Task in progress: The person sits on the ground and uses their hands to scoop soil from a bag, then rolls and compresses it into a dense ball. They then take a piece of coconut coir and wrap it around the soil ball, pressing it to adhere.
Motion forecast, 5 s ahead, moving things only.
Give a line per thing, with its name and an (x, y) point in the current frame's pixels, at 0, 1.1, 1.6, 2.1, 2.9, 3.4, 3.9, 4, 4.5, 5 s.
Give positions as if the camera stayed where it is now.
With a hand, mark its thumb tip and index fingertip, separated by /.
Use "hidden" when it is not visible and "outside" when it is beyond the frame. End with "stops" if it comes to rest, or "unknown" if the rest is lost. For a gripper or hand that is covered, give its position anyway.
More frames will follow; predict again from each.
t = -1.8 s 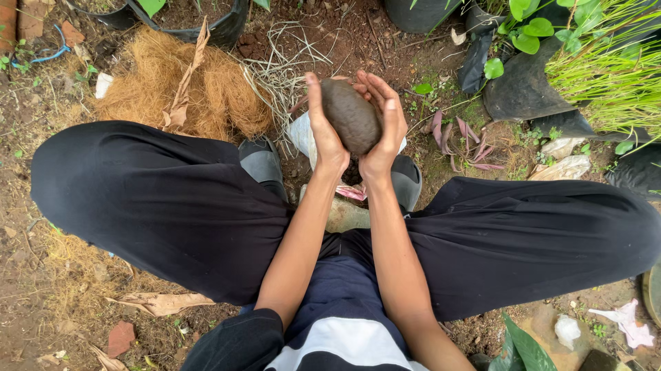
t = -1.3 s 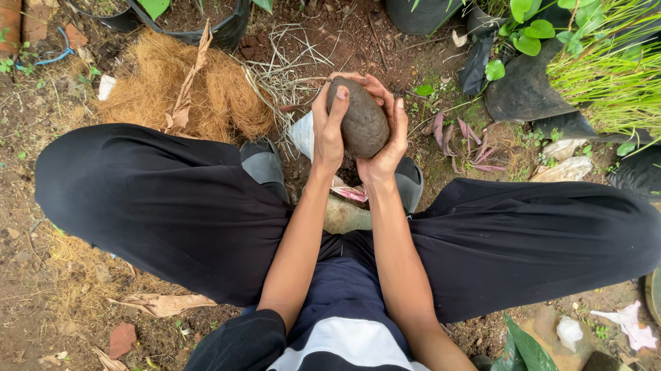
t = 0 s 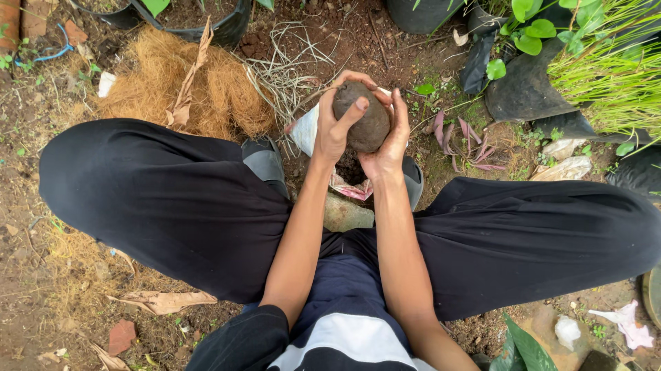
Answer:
dark soil ball with a small seedling: (362, 116) (353, 116) (369, 113) (346, 114) (362, 119) (352, 117) (379, 116) (369, 117) (359, 118) (373, 113)
left hand: (366, 104)/(370, 90) (327, 82)/(349, 84) (354, 84)/(375, 82) (310, 76)/(338, 82) (353, 97)/(377, 93) (318, 78)/(347, 85) (376, 98)/(388, 78) (359, 92)/(382, 84) (334, 78)/(356, 82) (357, 87)/(372, 77)
right hand: (403, 93)/(375, 93) (399, 93)/(363, 73) (405, 103)/(384, 93) (385, 96)/(359, 80) (405, 105)/(371, 83) (400, 97)/(366, 83) (423, 104)/(388, 81) (416, 101)/(381, 84) (399, 98)/(368, 83) (415, 101)/(385, 83)

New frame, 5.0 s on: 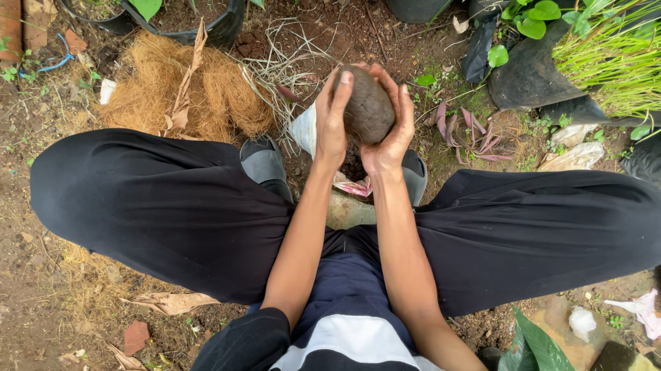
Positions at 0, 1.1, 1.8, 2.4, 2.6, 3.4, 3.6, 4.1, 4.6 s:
dark soil ball with a small seedling: (366, 105) (357, 112) (355, 111) (370, 110) (356, 108) (347, 109) stops
left hand: (346, 79)/(362, 68) (325, 76)/(344, 76) (348, 81)/(355, 76) (372, 96)/(374, 57) (355, 83)/(361, 58) (327, 80)/(346, 65) (323, 77)/(345, 66) (317, 73)/(355, 70) (316, 72)/(346, 74)
right hand: (408, 91)/(377, 73) (397, 91)/(371, 62) (404, 92)/(369, 62) (421, 93)/(376, 64) (411, 93)/(372, 64) (397, 88)/(357, 58) (395, 87)/(360, 60) (393, 95)/(381, 62) (384, 94)/(374, 64)

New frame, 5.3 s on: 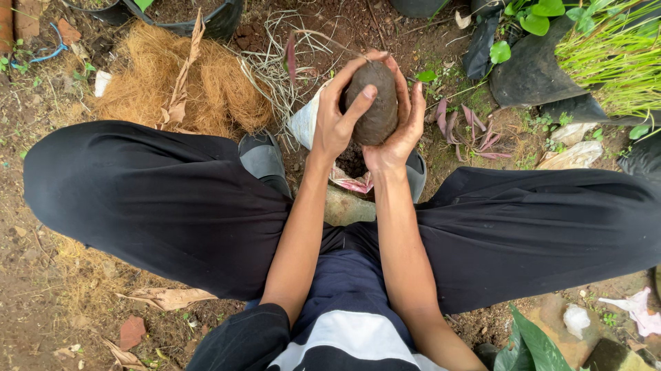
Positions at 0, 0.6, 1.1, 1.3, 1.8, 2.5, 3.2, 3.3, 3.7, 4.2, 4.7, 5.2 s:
dark soil ball with a small seedling: (371, 102) (345, 96) (365, 97) (367, 98) (353, 96) (351, 96) (358, 97) (354, 96) (343, 100) (347, 89) (353, 89) (365, 94)
left hand: (372, 92)/(378, 61) (332, 71)/(342, 59) (349, 74)/(367, 59) (360, 80)/(369, 58) (348, 71)/(352, 58) (345, 71)/(349, 60) (371, 81)/(361, 54) (364, 78)/(356, 53) (349, 77)/(340, 53) (337, 58)/(336, 40) (344, 60)/(343, 42) (359, 65)/(355, 49)
right hand: (424, 89)/(391, 61) (379, 86)/(365, 54) (414, 83)/(386, 58) (409, 83)/(369, 66) (392, 84)/(369, 59) (381, 86)/(367, 61) (416, 86)/(377, 61) (419, 92)/(384, 63) (402, 94)/(370, 65) (397, 91)/(372, 58) (402, 90)/(380, 61) (419, 88)/(396, 56)

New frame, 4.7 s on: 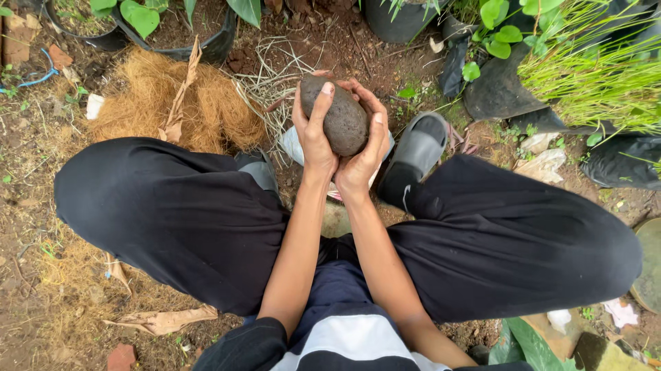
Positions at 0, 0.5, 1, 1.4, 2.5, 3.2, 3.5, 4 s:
dark soil ball with a small seedling: (337, 115) (348, 119) (358, 121) (333, 123) (316, 118) (306, 115) stops
left hand: (327, 90)/(325, 74) (341, 94)/(336, 79) (344, 101)/(350, 75) (314, 101)/(328, 84) (276, 89)/(302, 87) (268, 91)/(287, 89) stops
right hand: (382, 115)/(360, 89) (397, 113)/(374, 85) (403, 113)/(381, 84) (381, 113)/(363, 77) (359, 97)/(341, 94) (340, 167)/(330, 149) (347, 158)/(330, 148) (357, 136)/(354, 120)

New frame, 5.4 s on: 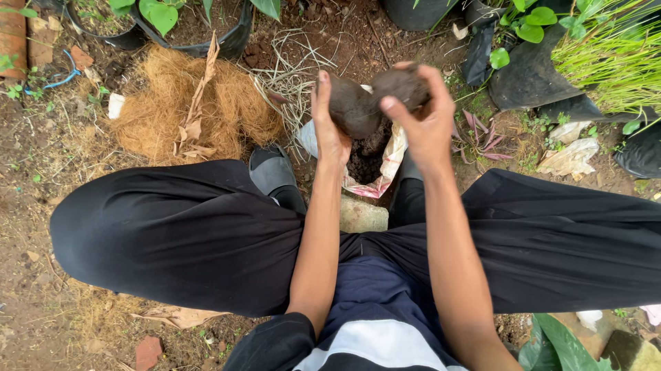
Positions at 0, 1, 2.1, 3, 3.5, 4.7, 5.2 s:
dark soil ball with a small seedling: (351, 106) (368, 118) (370, 122) (365, 121) (364, 126) (368, 117) (359, 127)
small clump of damp soil: (401, 90) (400, 103) (399, 108) (392, 109) hidden hidden hidden
left hand: (325, 83)/(323, 77) (372, 106)/(355, 74) (376, 108)/(364, 78) (362, 101)/(360, 74) (358, 109)/(363, 77) (375, 101)/(355, 86) (336, 104)/(361, 89)
right hand: (386, 105)/(400, 76) (391, 96)/(394, 88) (388, 102)/(393, 83) (375, 109)/(396, 68) (397, 101)/(416, 65) (404, 104)/(395, 94) (408, 107)/(395, 87)

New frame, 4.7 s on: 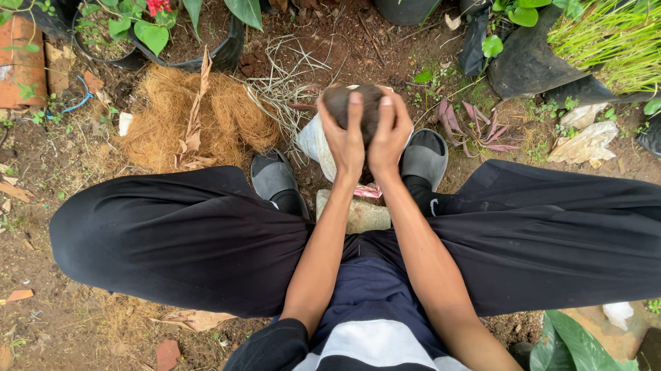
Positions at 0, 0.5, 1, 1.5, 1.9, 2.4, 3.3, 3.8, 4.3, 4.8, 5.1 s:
dark soil ball with a small seedling: (352, 113) (343, 124) (339, 119) (340, 122) (345, 114) (341, 119) (325, 111) (331, 108) (349, 107) (346, 107) (361, 106)
left hand: (355, 97)/(337, 84) (317, 102)/(343, 86) (302, 100)/(330, 95) (323, 104)/(338, 83) (324, 90)/(342, 84) (295, 94)/(333, 90) (302, 92)/(312, 84) (334, 94)/(327, 87) (340, 94)/(332, 75) (329, 88)/(330, 71) (346, 88)/(354, 76)
right hand: (386, 98)/(378, 88) (389, 101)/(377, 82) (343, 112)/(354, 101) (376, 107)/(361, 99) (369, 104)/(365, 91) (377, 105)/(364, 95) (337, 118)/(350, 89) (339, 118)/(358, 90) (365, 101)/(370, 79) (364, 104)/(367, 77) (389, 96)/(381, 82)

